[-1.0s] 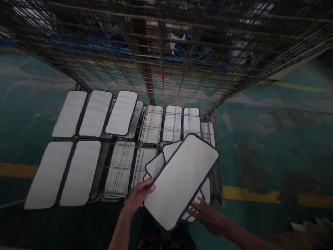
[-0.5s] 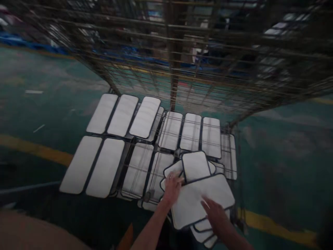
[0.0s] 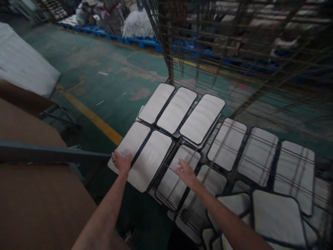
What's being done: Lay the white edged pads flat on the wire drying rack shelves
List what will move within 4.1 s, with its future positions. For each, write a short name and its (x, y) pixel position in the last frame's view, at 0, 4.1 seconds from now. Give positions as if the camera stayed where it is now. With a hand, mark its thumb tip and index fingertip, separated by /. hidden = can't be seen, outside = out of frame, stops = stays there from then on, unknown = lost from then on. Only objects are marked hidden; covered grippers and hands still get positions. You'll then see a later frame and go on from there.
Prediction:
white pad with dark edging: (130, 147) outside
white pad with dark edging: (177, 110) (172, 114)
white pad with dark edging: (202, 119) outside
left hand: (128, 153)/(116, 152) (170, 126)/(160, 120)
right hand: (174, 167)/(177, 160) outside

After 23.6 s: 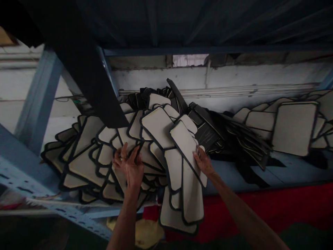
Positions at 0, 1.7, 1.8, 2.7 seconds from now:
white pad with dark edging: (188, 151) (193, 154) (194, 156) (202, 147)
right hand: (195, 154)/(197, 148) (198, 175)/(202, 164) (199, 175)/(203, 166) unknown

